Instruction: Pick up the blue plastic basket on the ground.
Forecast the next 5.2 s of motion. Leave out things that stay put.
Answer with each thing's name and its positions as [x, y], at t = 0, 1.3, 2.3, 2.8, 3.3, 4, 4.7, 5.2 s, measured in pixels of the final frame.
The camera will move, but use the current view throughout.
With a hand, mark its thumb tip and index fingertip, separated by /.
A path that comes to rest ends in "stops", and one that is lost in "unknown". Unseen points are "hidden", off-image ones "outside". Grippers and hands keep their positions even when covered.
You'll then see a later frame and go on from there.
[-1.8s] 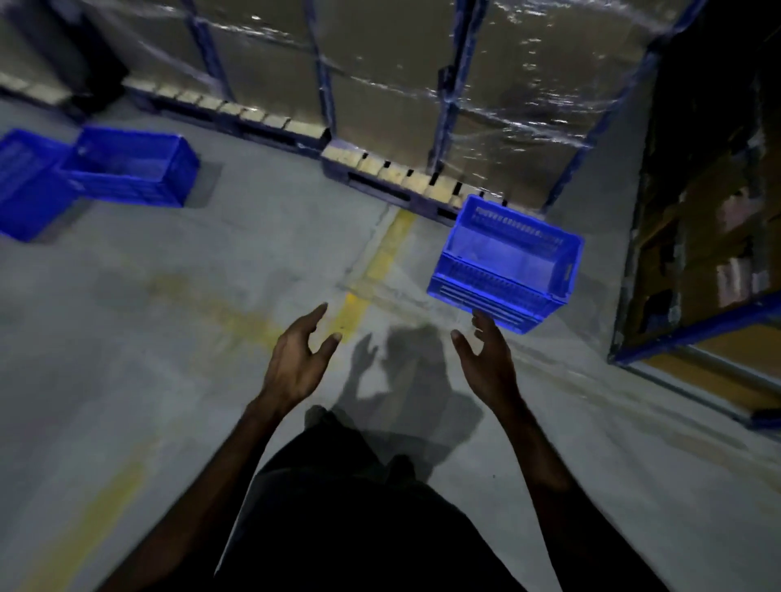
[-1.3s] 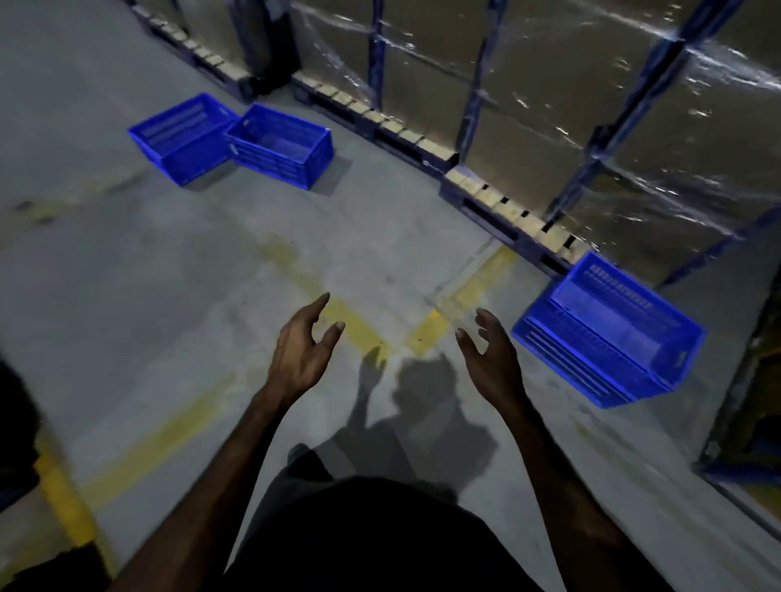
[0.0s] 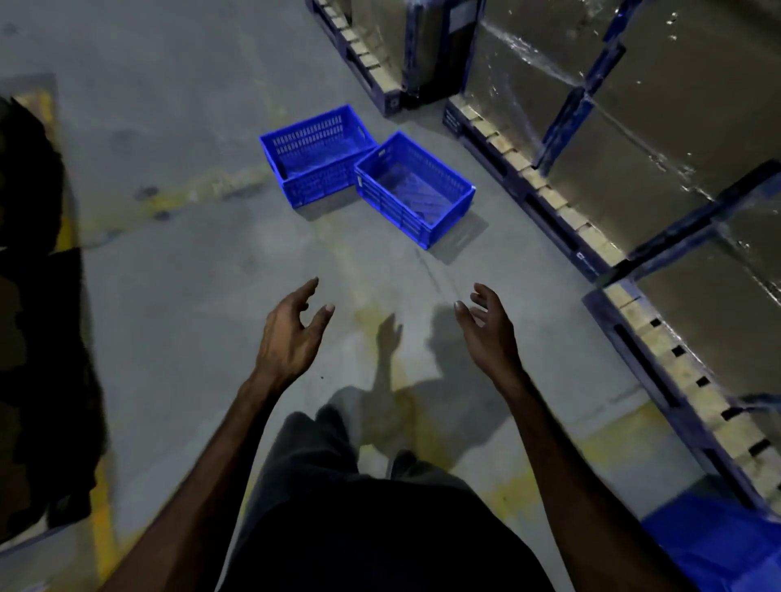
blue plastic basket with white label: [415, 189] [415, 189] [413, 193] [420, 182] [441, 103] [448, 108] [459, 231] [513, 354]
left hand: [329, 303]/[313, 276] [375, 74]/[372, 72] unknown
right hand: [458, 305]/[474, 288] [452, 99]/[462, 105] [439, 206]/[445, 214] [457, 192]/[460, 198] [478, 115]/[479, 115] [411, 129]/[422, 127] [361, 285]/[380, 300] [411, 425]/[425, 444]

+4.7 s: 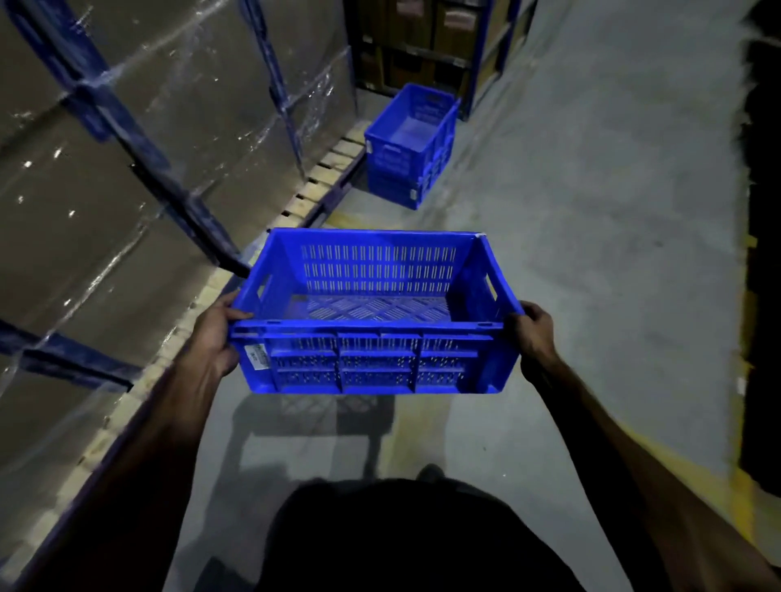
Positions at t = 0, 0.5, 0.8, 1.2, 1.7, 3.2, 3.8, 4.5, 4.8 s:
blue plastic basket with white label: [377, 311] [442, 222] [464, 166] [496, 122] [517, 72] [436, 57] [429, 71] [429, 78] [432, 73]
left hand: [251, 324]/[260, 294] [343, 215]/[350, 196] [377, 152]/[384, 136] [419, 110]/[423, 98] [448, 80]/[449, 63] [418, 82]/[405, 83] [414, 108]/[406, 97] [412, 109]/[404, 107] [418, 100]/[416, 102]
right hand: [510, 326]/[504, 309] [553, 242]/[551, 234] [564, 198]/[565, 191] [584, 148]/[584, 143] [598, 77]/[594, 72] [472, 35]/[475, 37] [466, 52]/[468, 49] [465, 59]/[466, 66] [465, 67]/[466, 69]

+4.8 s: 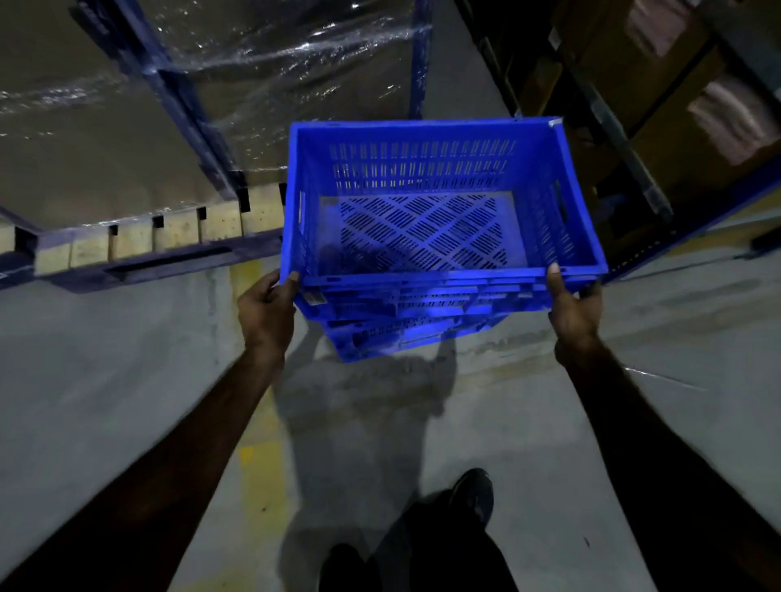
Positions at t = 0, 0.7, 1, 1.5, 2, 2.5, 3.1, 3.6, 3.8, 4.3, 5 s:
blue plastic basket with white label: [437, 220] [430, 218] [428, 217] [423, 219] [416, 217] [420, 219] [423, 221] [425, 220] [426, 221] [426, 220] [430, 229]
left hand: [294, 270]/[295, 266] [316, 291]/[312, 286] [318, 290]/[315, 285] [309, 292]/[310, 284] [307, 283]/[304, 287] [308, 289]/[303, 298] [309, 289]/[300, 301] [312, 289]/[304, 300] [313, 288]/[305, 299] [346, 259]/[314, 217] [358, 186]/[351, 123]
right hand: [549, 264]/[570, 261] [556, 239]/[567, 232] [555, 237]/[576, 232] [554, 244]/[585, 242] [551, 238]/[595, 225] [550, 241]/[585, 228] [556, 243]/[588, 243] [562, 238]/[592, 243] [566, 241]/[590, 243] [440, 265]/[459, 236] [414, 271]/[424, 258]

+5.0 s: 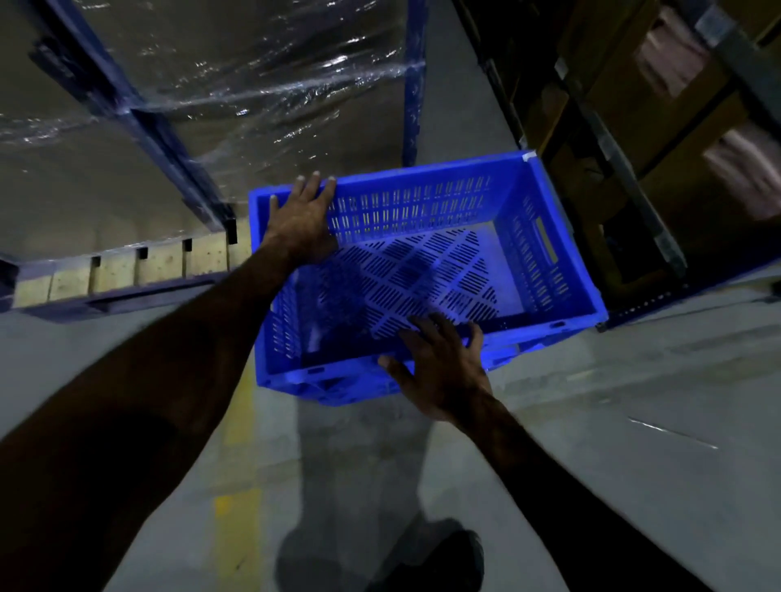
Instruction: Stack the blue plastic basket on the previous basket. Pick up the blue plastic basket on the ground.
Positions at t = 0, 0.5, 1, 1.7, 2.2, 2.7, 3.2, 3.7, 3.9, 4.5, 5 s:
blue plastic basket with white label: [421, 275] [418, 276] [402, 282] [402, 286] [408, 274] [417, 264] [417, 264] [417, 264] [417, 264] hidden hidden
left hand: [335, 243]/[329, 176] [334, 256]/[325, 187] [294, 317]/[246, 265] [286, 324]/[242, 263] [292, 361]/[251, 313] outside unknown
right hand: [386, 356]/[402, 330] [388, 351]/[403, 308] [542, 271]/[570, 233] [550, 262]/[570, 234] [556, 294]/[585, 267] outside/[548, 516] unknown

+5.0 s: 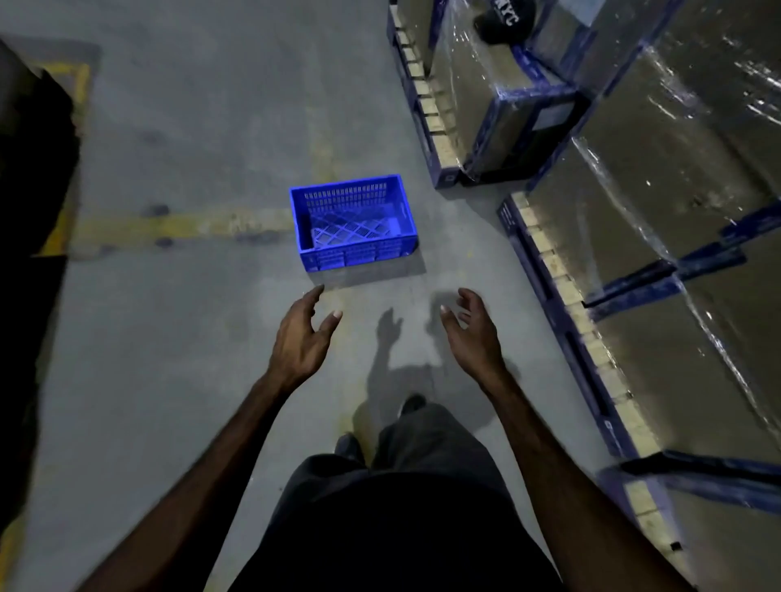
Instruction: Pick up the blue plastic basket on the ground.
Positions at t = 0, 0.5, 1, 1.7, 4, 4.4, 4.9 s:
blue plastic basket: [354, 222] [354, 222] [354, 222] [354, 222] [450, 276] [452, 480] outside
left hand: [336, 312]/[318, 287] [318, 170]/[298, 164] [308, 141]/[294, 147] [304, 205]/[292, 209] [470, 136]/[472, 150] [545, 338]/[525, 357] outside
right hand: [443, 308]/[457, 292] [421, 164]/[429, 161] [406, 135]/[417, 136] [405, 193]/[414, 196] [459, 394]/[463, 395] outside outside

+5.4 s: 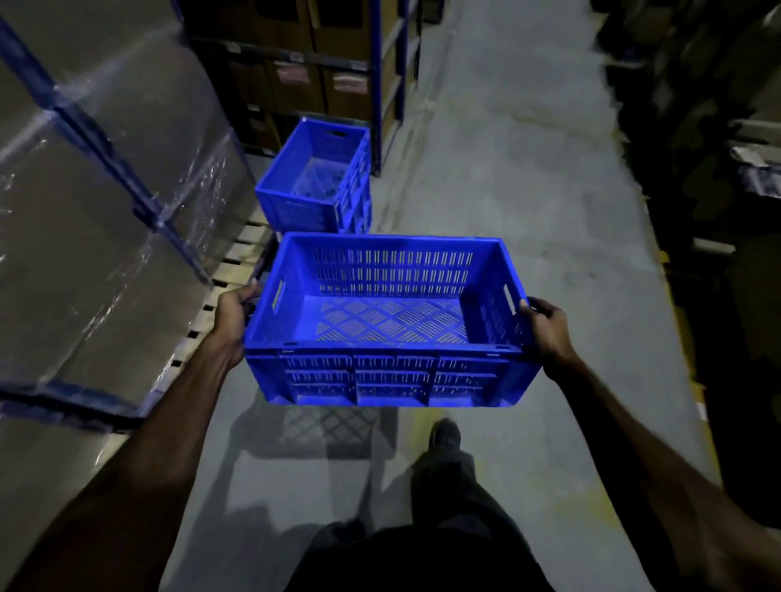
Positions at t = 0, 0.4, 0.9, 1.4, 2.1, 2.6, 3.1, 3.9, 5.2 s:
blue plastic basket: [392, 321] [412, 222] [387, 145] [361, 91] [329, 108] [312, 119] [312, 110] [317, 110] [319, 116]
left hand: [257, 285]/[270, 295] [294, 202]/[308, 204] [286, 134]/[305, 136] [279, 89]/[297, 77] [293, 142]/[281, 133] [291, 157]/[281, 145] [313, 150]/[303, 144] [316, 144]/[324, 150] [327, 151]/[335, 164]
right hand: [521, 305]/[515, 303] [514, 188]/[509, 192] [468, 106]/[464, 115] [428, 52]/[427, 67] [369, 72]/[362, 67] [353, 91]/[348, 84] [357, 86]/[359, 89] [362, 94]/[362, 99] [362, 92]/[361, 94]

